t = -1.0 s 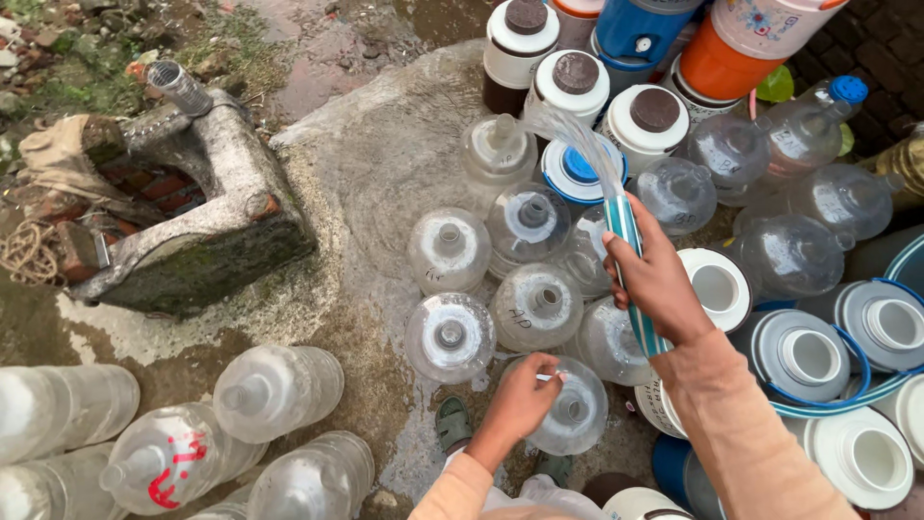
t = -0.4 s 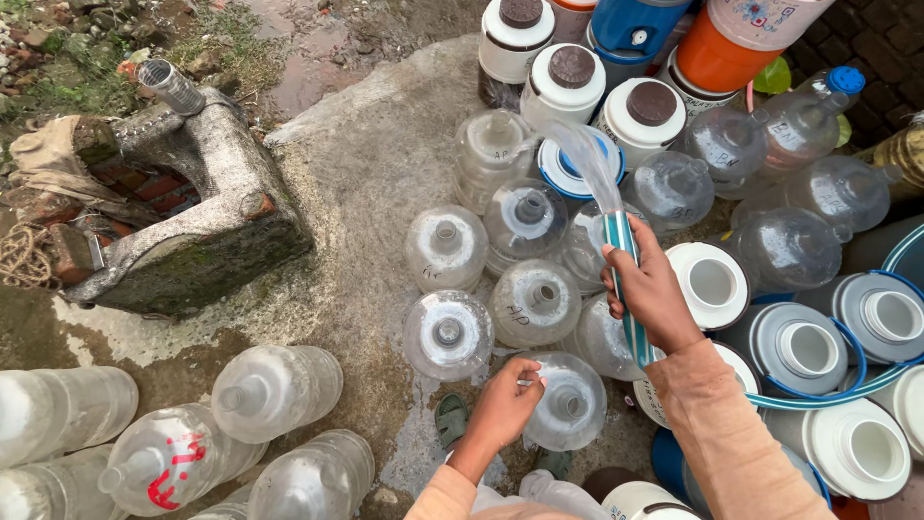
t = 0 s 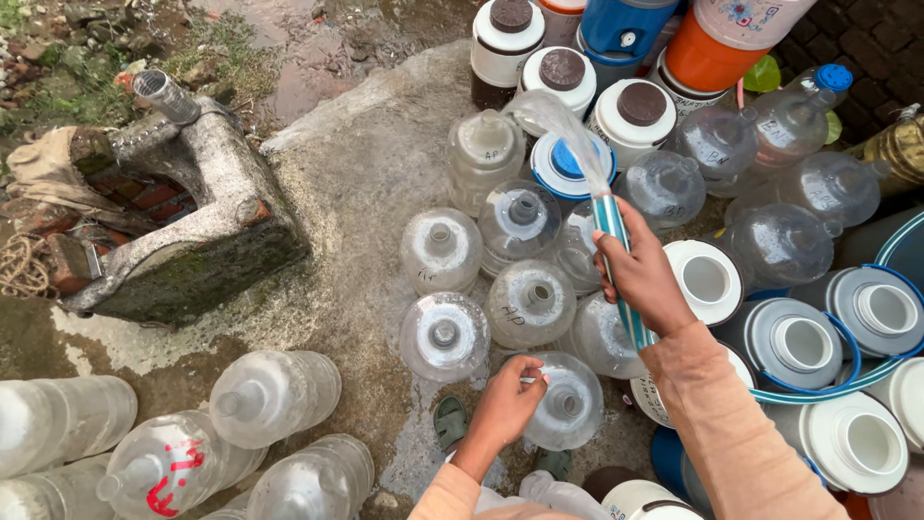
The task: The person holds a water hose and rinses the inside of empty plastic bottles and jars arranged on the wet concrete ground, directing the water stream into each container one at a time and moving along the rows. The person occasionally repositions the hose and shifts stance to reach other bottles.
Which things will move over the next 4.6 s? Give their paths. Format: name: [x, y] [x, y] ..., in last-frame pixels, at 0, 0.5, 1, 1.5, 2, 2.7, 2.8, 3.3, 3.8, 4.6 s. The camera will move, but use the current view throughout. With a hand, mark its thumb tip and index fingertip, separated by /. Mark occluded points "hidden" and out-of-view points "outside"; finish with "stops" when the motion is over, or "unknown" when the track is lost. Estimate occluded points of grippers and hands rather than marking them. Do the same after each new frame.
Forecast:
teal striped water hose: [621, 274] [621, 267] [619, 252] [612, 259] [588, 309] [595, 339] [595, 341] [601, 346] [598, 347] [596, 331]
small thin white stick: [528, 380] [524, 389] [516, 387] [512, 389] [524, 389] [558, 384] [548, 382] [535, 385] [534, 390] hidden
left hand: [546, 379]/[539, 364] [542, 390]/[537, 373] [534, 387]/[528, 370] [530, 389]/[523, 373] [542, 389]/[534, 371] [574, 384]/[570, 369] [566, 381]/[562, 367] [554, 385]/[551, 371] [554, 390]/[550, 375] [597, 356]/[595, 359]
right hand: [595, 237]/[599, 201] [597, 229]/[592, 218] [592, 213]/[590, 191] [599, 205]/[586, 218] [589, 239]/[568, 273] [593, 272]/[577, 309] [593, 274]/[577, 310] [598, 282]/[584, 319] [597, 282]/[583, 320] [568, 292]/[590, 263]

